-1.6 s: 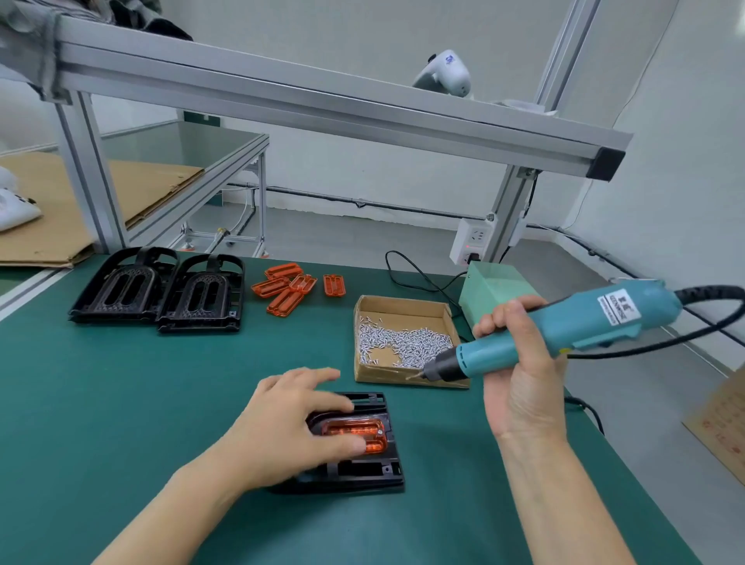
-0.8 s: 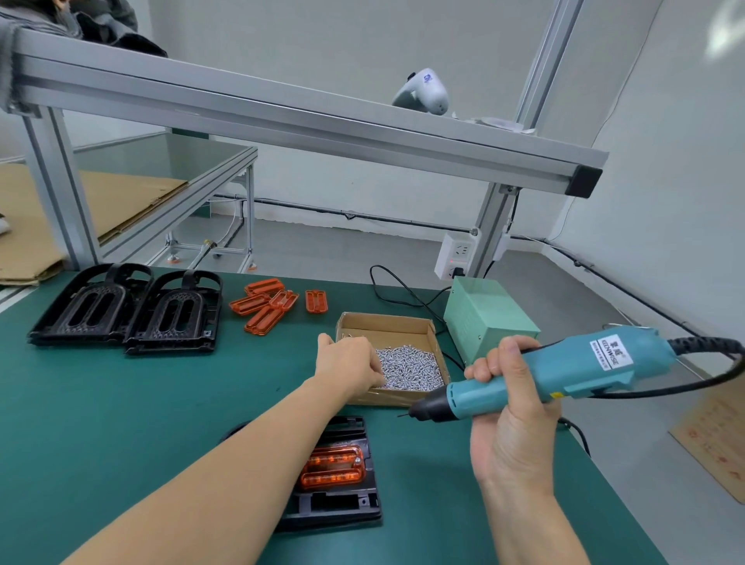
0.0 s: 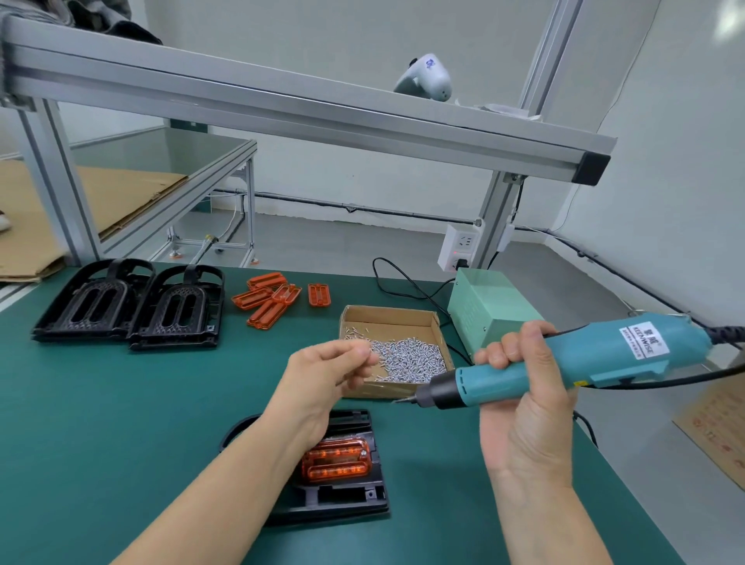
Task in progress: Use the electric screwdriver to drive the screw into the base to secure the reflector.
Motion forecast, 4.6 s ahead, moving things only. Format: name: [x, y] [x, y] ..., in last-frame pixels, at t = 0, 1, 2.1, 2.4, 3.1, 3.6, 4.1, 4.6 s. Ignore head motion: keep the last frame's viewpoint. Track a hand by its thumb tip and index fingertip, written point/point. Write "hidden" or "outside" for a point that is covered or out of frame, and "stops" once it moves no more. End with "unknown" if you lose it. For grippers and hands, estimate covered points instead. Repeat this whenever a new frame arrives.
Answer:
teal electric screwdriver: [565, 362] [544, 345] [541, 346] [541, 351] [526, 356] [436, 337] [387, 334] [370, 332]
small silver screw: [371, 354] [346, 401] [344, 407] [344, 406] [338, 413] [312, 455] hidden hidden
left hand: [368, 352]/[373, 349] [343, 413]/[352, 400] [338, 419]/[348, 410] [338, 417]/[346, 407] [308, 402]/[317, 370] [316, 524]/[305, 397] stops
right hand: [522, 322]/[533, 338] [519, 298]/[526, 310] [505, 303]/[518, 314] [496, 313]/[514, 321] [485, 317]/[502, 324] [381, 327]/[397, 321] [333, 335]/[346, 325] [315, 335]/[326, 326]

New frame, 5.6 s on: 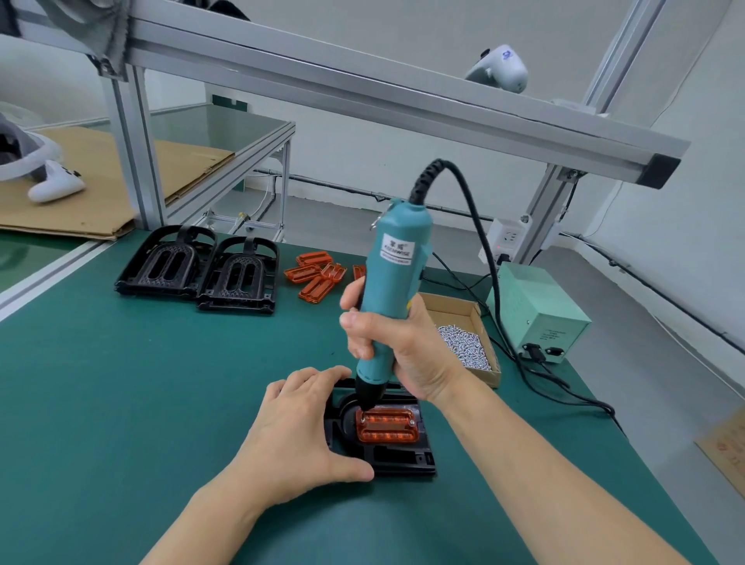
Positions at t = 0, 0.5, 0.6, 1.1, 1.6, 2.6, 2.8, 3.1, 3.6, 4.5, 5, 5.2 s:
teal electric screwdriver: [389, 303] [404, 299] [407, 300] [420, 307] [409, 308] [428, 318] [444, 322] [443, 319] [572, 323] [564, 426] [558, 425] [554, 420]
right hand: [338, 320]/[343, 310] [349, 314]/[362, 299] [351, 314]/[365, 297] [359, 319]/[373, 302] [353, 330]/[368, 316] [369, 330]/[378, 308] [387, 329]/[395, 308] [393, 325]/[402, 305] [528, 288]/[542, 305] [520, 392]/[560, 411] [515, 387]/[560, 404] [517, 391]/[564, 402]

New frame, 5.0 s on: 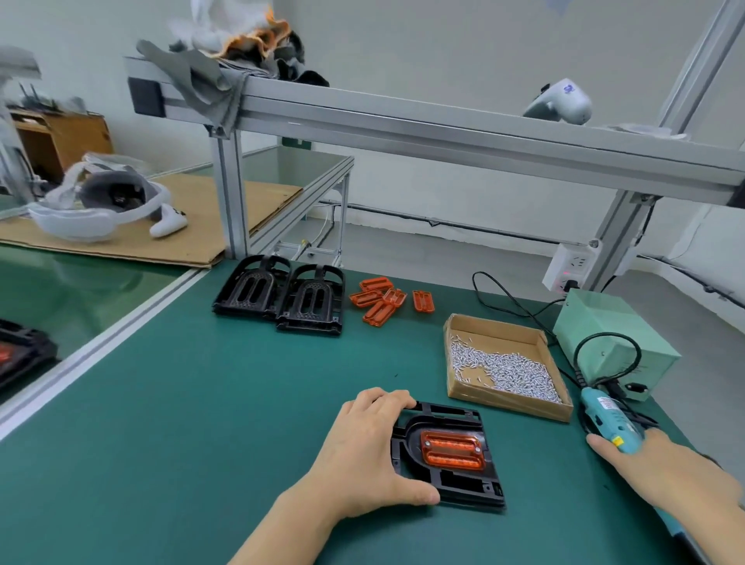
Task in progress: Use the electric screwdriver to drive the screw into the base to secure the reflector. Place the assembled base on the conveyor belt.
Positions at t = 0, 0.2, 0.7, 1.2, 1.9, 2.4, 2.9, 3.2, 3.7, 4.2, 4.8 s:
black base with orange reflector fitted: [428, 453] [428, 453] [428, 453] [414, 446] [400, 430] [353, 397] [173, 362] outside outside outside outside
left hand: [440, 499]/[420, 393] [439, 497]/[419, 393] [441, 495]/[422, 393] [424, 486]/[411, 384] [359, 405]/[335, 376] [347, 401]/[300, 359] [137, 384]/[85, 331] outside outside outside outside
right hand: [589, 423]/[644, 446] [592, 428]/[649, 445] [586, 420]/[632, 403] [442, 420]/[431, 377] [421, 411]/[424, 378] [380, 413]/[389, 361] [210, 367]/[215, 313] [54, 383]/[40, 351] outside outside outside

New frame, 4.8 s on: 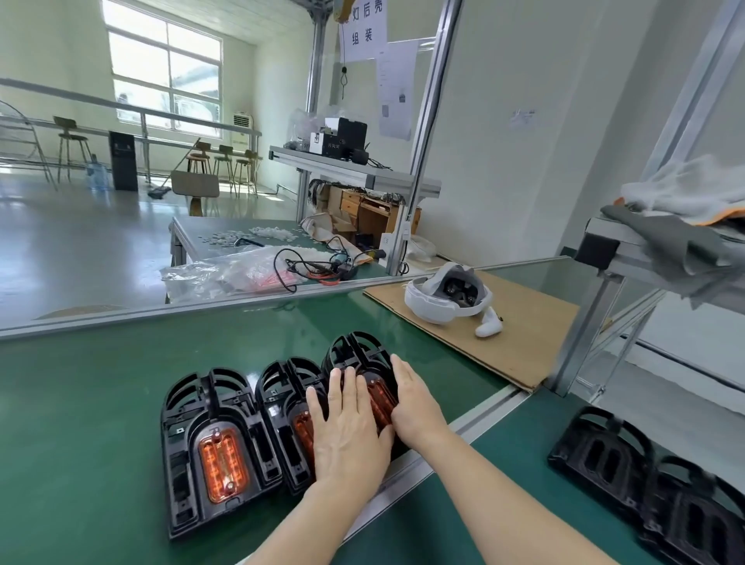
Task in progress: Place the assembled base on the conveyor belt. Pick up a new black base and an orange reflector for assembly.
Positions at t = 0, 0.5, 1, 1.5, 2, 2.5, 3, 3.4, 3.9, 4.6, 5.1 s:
black slotted plastic base: [696, 515] [696, 515] [696, 515] [696, 515] [710, 528] outside outside outside outside outside outside
left hand: [390, 409]/[355, 361] [387, 411]/[386, 372] [522, 461]/[521, 431] [662, 558]/[654, 508] [663, 562]/[666, 519] outside/[731, 545] outside outside outside outside outside
right hand: [401, 395]/[394, 350] [413, 391]/[414, 378] [554, 447]/[565, 430] outside outside outside outside outside outside outside outside

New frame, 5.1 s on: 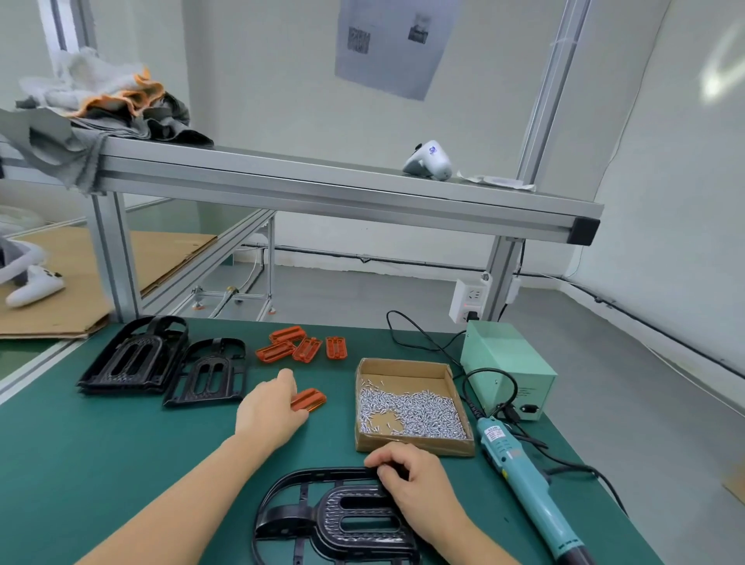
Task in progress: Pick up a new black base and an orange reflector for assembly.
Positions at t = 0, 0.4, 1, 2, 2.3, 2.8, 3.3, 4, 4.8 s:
black slotted plastic base: [340, 521] [340, 521] [340, 521] [340, 521] [340, 521] [340, 521] [341, 531] [325, 452] [312, 517]
orange reflector: [305, 402] [321, 401] [345, 453] [346, 475] [343, 474] [358, 467] [401, 477] [414, 421] [339, 503]
left hand: [301, 405]/[287, 392] [311, 413]/[302, 414] [315, 432]/[333, 442] [315, 493]/[322, 466] [320, 453]/[309, 446] [344, 459]/[364, 447] outside/[349, 465] [311, 473]/[335, 446] outside
right hand: [378, 467]/[362, 468] [372, 457]/[359, 455] [361, 429]/[341, 433] [353, 448]/[338, 463] [338, 478]/[330, 462] [370, 449]/[364, 449] [408, 462]/[403, 462] [419, 419]/[416, 416] [346, 492]/[360, 491]

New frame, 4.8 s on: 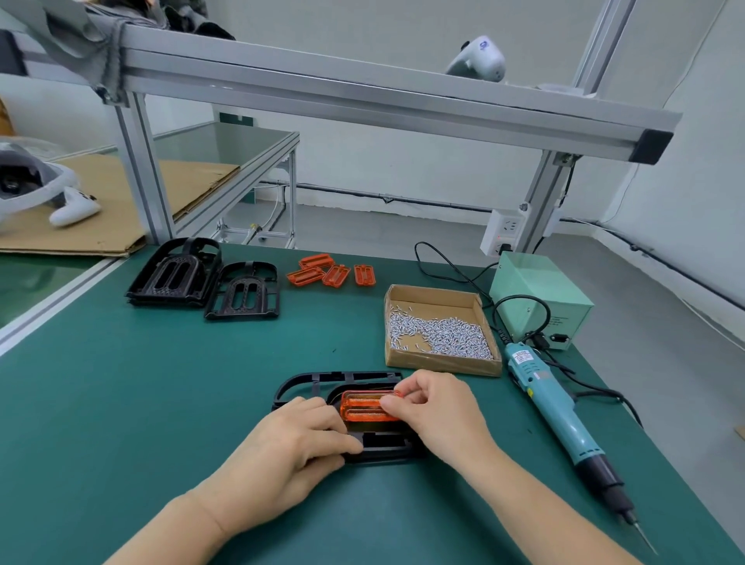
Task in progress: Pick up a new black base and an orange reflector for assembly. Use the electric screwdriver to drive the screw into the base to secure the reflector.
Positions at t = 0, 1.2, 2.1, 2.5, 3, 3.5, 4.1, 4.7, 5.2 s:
teal electric screwdriver: [561, 417] [564, 416] [574, 306] [532, 303] [534, 302] [559, 287] [544, 260] [530, 262] [528, 263]
small silver screw: hidden hidden hidden hidden hidden [419, 327] [393, 351] stops
left hand: [346, 460]/[365, 456] [376, 460]/[385, 419] [417, 336]/[426, 340] [411, 328]/[410, 336] [406, 330]/[409, 335] [410, 333]/[421, 326] [392, 359]/[398, 350] [390, 363]/[394, 352] [391, 369]/[396, 358]
right hand: [379, 396]/[392, 397] [527, 399]/[557, 385] [527, 294]/[544, 289] [483, 290]/[500, 287] [478, 291]/[497, 287] [511, 274]/[535, 279] [515, 250]/[535, 257] [503, 250]/[525, 253] [498, 256]/[516, 257]

